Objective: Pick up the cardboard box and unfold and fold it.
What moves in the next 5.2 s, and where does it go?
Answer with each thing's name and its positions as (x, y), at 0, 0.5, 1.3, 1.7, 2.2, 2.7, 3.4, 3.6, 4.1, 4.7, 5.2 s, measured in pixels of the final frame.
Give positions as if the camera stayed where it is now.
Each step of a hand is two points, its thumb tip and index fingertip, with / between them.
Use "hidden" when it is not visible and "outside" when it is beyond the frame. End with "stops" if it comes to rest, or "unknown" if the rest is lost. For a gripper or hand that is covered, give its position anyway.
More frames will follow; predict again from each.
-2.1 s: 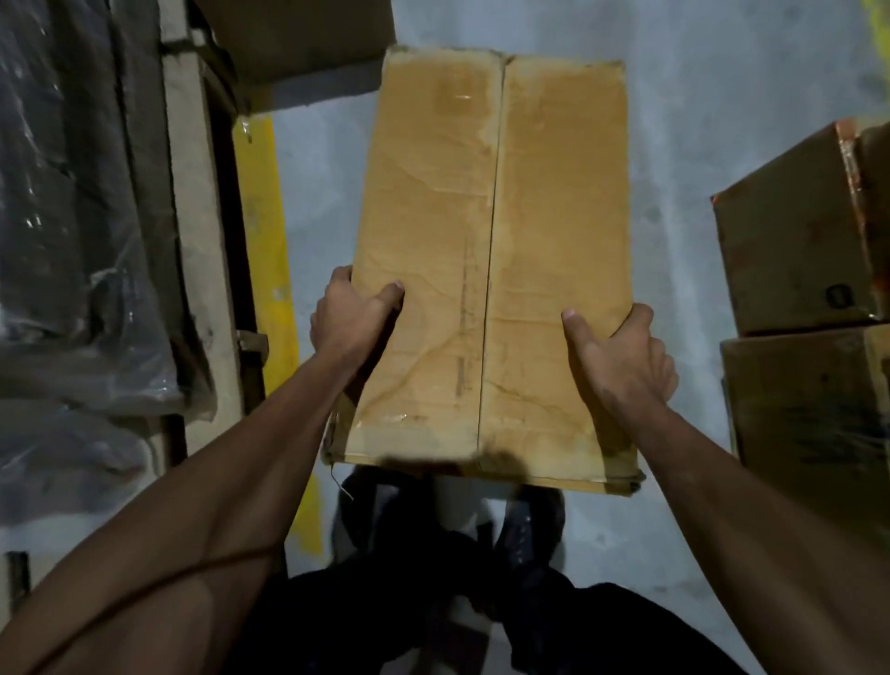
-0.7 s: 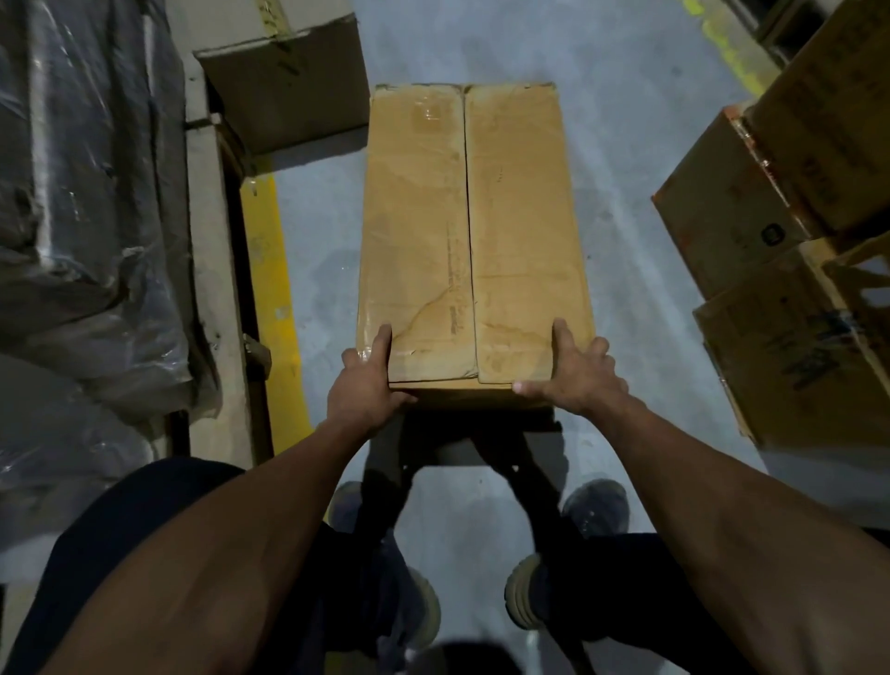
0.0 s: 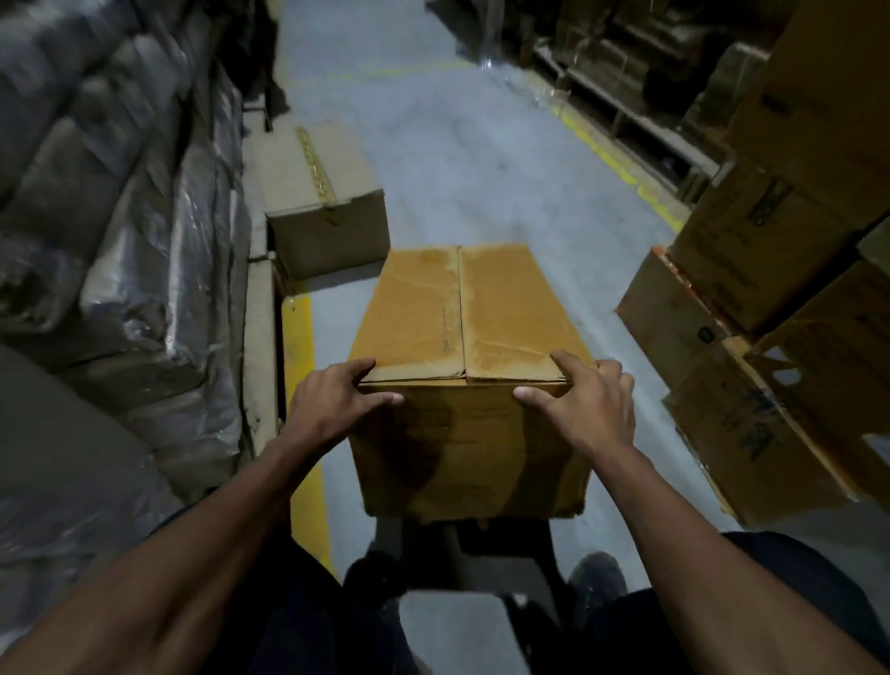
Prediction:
brown boAt cardboard box: (469, 373) (468, 432) (478, 332) (479, 331) (482, 331) (467, 419) (477, 378) (474, 370) (459, 407) (471, 385) (469, 385)
left hand: (406, 396)/(373, 357) (384, 277)/(337, 267) (403, 378)/(361, 278) (402, 375)/(362, 273) (402, 357)/(356, 275) (382, 259)/(332, 214) (383, 381)/(356, 386) (381, 365)/(358, 377) (401, 373)/(372, 385) (398, 389)/(378, 393) (480, 421)/(470, 412)
right hand: (516, 381)/(554, 350) (545, 271)/(589, 269) (524, 334)/(567, 270) (548, 394)/(566, 288) (547, 368)/(603, 295) (548, 282)/(605, 217) (532, 404)/(576, 403) (520, 403)/(568, 394) (520, 393)/(547, 382) (529, 400)/(562, 396) (525, 407)/(559, 410)

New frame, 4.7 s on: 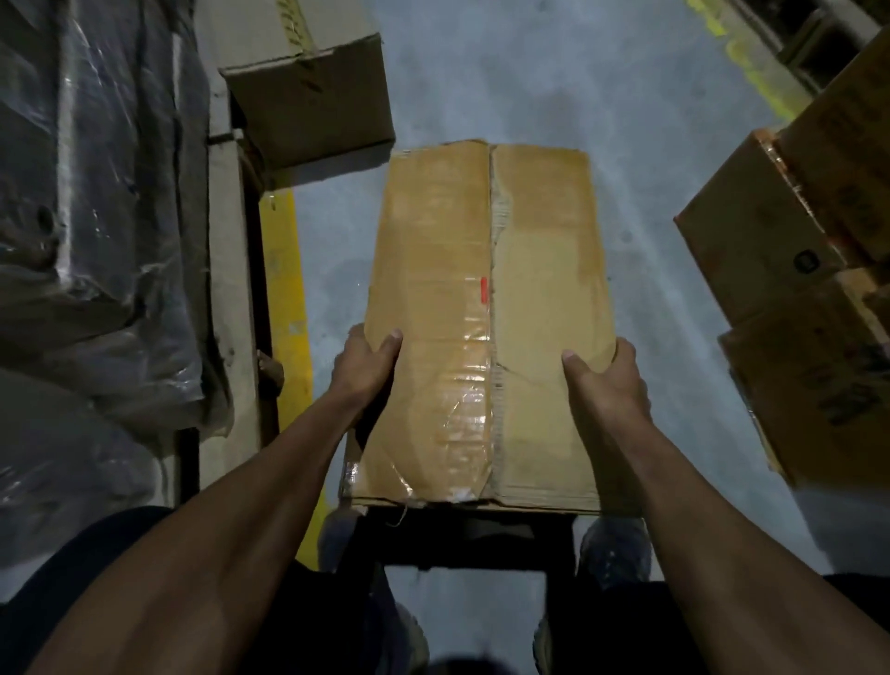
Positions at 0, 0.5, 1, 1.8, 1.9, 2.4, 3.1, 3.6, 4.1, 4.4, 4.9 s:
brown boAt cardboard box: (492, 327) (490, 327) (491, 330) (484, 331) (483, 330) (481, 327) (513, 338) (495, 337) (478, 322) (476, 316) (478, 334)
left hand: (397, 331)/(372, 332) (503, 379)/(489, 362) (471, 346)/(439, 326) (368, 373)/(355, 384) (367, 372)/(357, 388) (366, 373)/(358, 387) (369, 377)/(357, 390) (366, 373)/(353, 388) (466, 360)/(450, 346) (472, 358)/(458, 367) (504, 489)/(476, 489)
right hand: (568, 352)/(610, 345) (562, 359)/(603, 361) (565, 359)/(605, 363) (563, 359)/(606, 362) (563, 360)/(610, 363) (474, 366)/(484, 333) (692, 328)/(733, 292) (593, 350)/(625, 349) (603, 318)/(603, 345) (600, 327)/(602, 341) (591, 385)/(607, 386)

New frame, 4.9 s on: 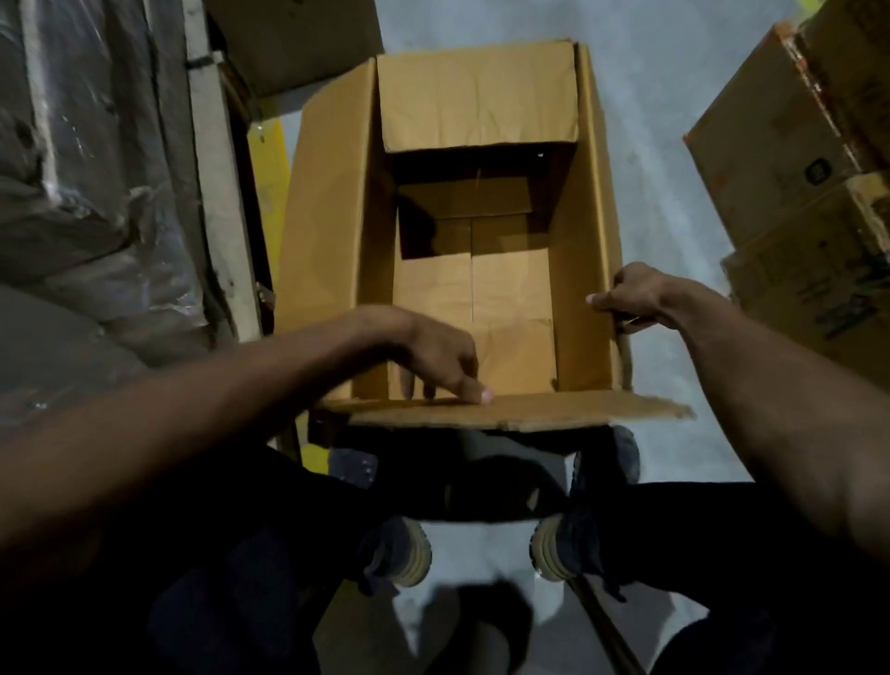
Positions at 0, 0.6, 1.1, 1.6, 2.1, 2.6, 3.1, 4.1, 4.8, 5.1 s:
brown boAt cardboard box: (470, 248) (465, 258) (463, 288) (469, 266) (465, 229) (474, 212) (470, 221) (468, 264) (499, 202) (514, 200)
left hand: (494, 389)/(469, 394) (481, 442)/(464, 432) (490, 323)/(469, 357) (456, 146)/(452, 174) (445, 36)/(447, 54) (488, 83)/(478, 60) (477, 89)/(464, 65) (355, 269)/(340, 271) (328, 215)/(320, 214) (329, 207)/(297, 164)
right hand: (584, 299)/(601, 301) (592, 324)/(592, 325) (575, 300)/(591, 297) (566, 198)/(597, 191) (574, 197)/(583, 196) (573, 197)/(582, 195) (572, 199)/(585, 194) (580, 273)/(589, 277) (686, 219)/(695, 226) (697, 218)/(713, 235)

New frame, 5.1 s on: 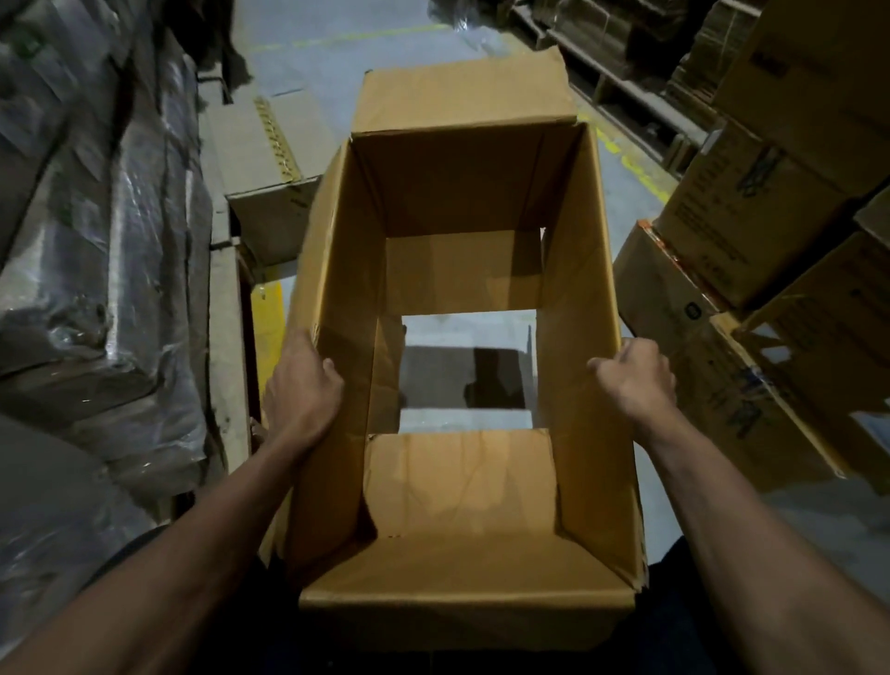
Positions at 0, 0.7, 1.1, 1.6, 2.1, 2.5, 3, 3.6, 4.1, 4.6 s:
brown boAt cardboard box: (466, 348) (460, 350) (458, 340) (483, 339) (534, 342) (562, 313) (489, 307) (425, 141) outside outside
left hand: (332, 357)/(310, 329) (499, 506)/(482, 496) (485, 473)/(471, 454) (355, 349)/(305, 295) (437, 397)/(429, 343) (525, 428)/(489, 349) (456, 356)/(445, 360) (408, 106)/(399, 100) outside outside
right hand: (592, 355)/(603, 366) (595, 335)/(602, 335) (597, 324)/(605, 325) (622, 314)/(630, 319) (639, 248)/(642, 249) (634, 238)/(639, 234) (507, 280)/(528, 257) (593, 302)/(612, 316) outside outside

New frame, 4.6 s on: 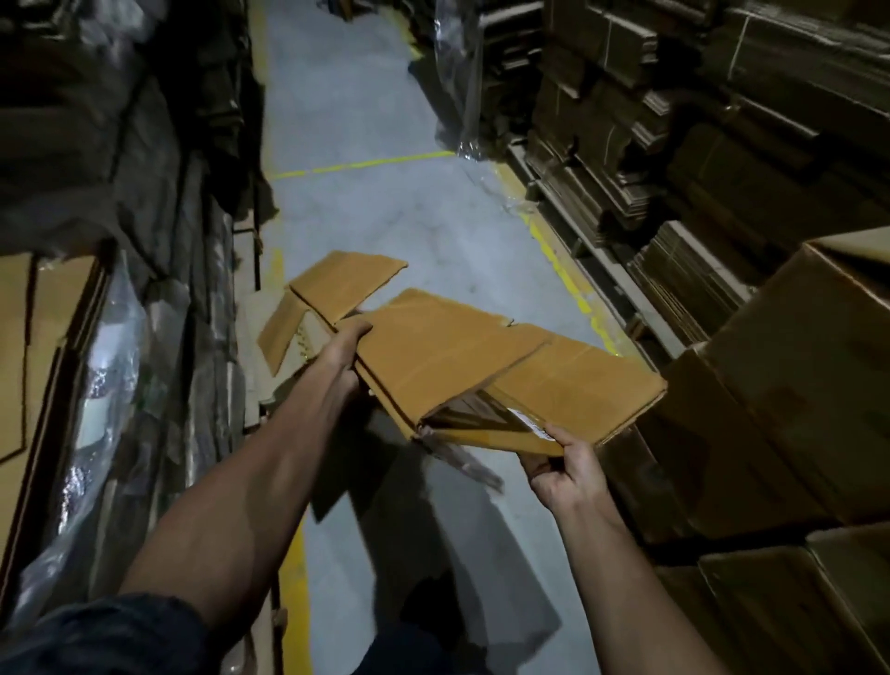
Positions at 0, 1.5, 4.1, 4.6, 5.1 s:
brown boAt cardboard box: (452, 359) (432, 479) outside outside outside
left hand: (378, 325)/(384, 336) (114, 634)/(225, 545) outside outside outside
right hand: (535, 426)/(531, 421) (510, 459)/(520, 436) (177, 344)/(178, 357) unknown

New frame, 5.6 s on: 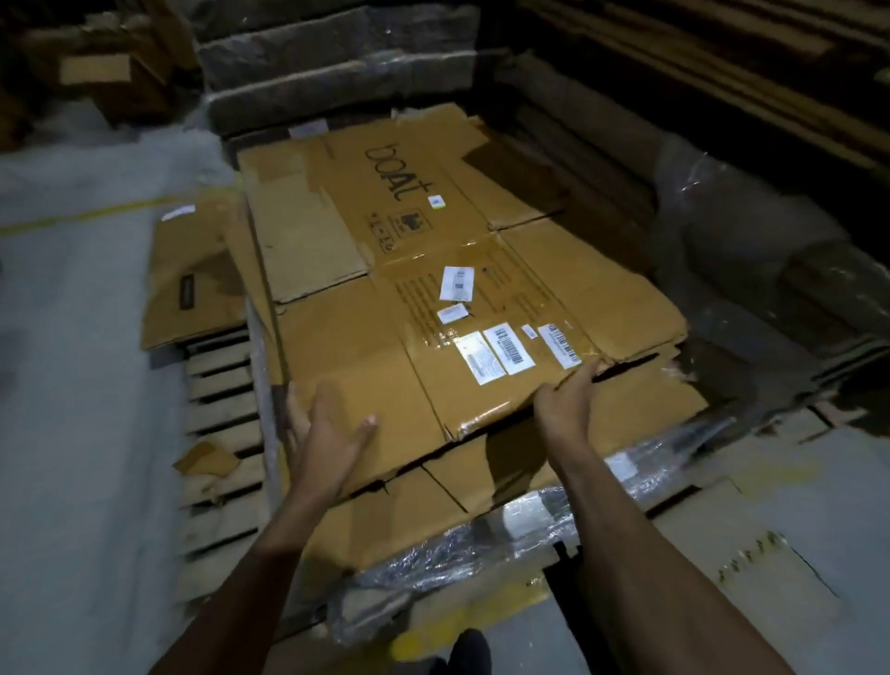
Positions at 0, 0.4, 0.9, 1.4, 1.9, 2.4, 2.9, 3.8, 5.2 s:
brown boAt cardboard box: (438, 285) (441, 278) (433, 245) (420, 250) (454, 288) hidden hidden hidden hidden
pale cardboard box with yellow tape: (744, 571) (744, 571) (744, 571) (744, 571) (744, 571) (744, 571) (759, 597) outside outside
left hand: (376, 416)/(325, 382) (397, 474)/(353, 406) (383, 419)/(351, 365) (410, 411)/(396, 371) (640, 561)/(621, 546) (735, 587)/(711, 544) (684, 567)/(639, 524) (661, 609)/(623, 568) outside
right hand: (548, 385)/(597, 357) (482, 411)/(499, 372) (463, 366)/(473, 329) (491, 390)/(506, 361) (702, 640)/(725, 641) (813, 672)/outside (723, 641)/outside outside outside

